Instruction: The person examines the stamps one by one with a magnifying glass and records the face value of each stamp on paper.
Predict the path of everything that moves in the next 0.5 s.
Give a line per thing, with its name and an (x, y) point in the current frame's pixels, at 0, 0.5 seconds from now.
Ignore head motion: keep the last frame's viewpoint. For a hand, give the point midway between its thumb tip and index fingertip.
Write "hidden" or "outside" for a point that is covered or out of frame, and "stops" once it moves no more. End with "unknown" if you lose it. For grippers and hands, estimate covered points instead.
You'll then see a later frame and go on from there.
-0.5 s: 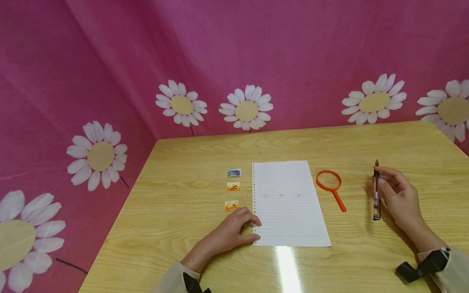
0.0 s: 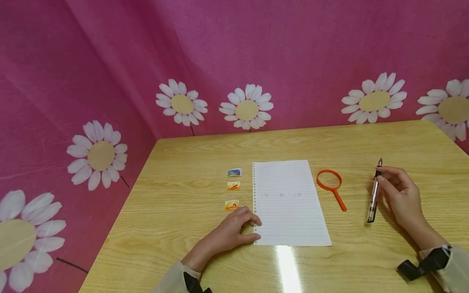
right hand: (373, 171) (359, 173)

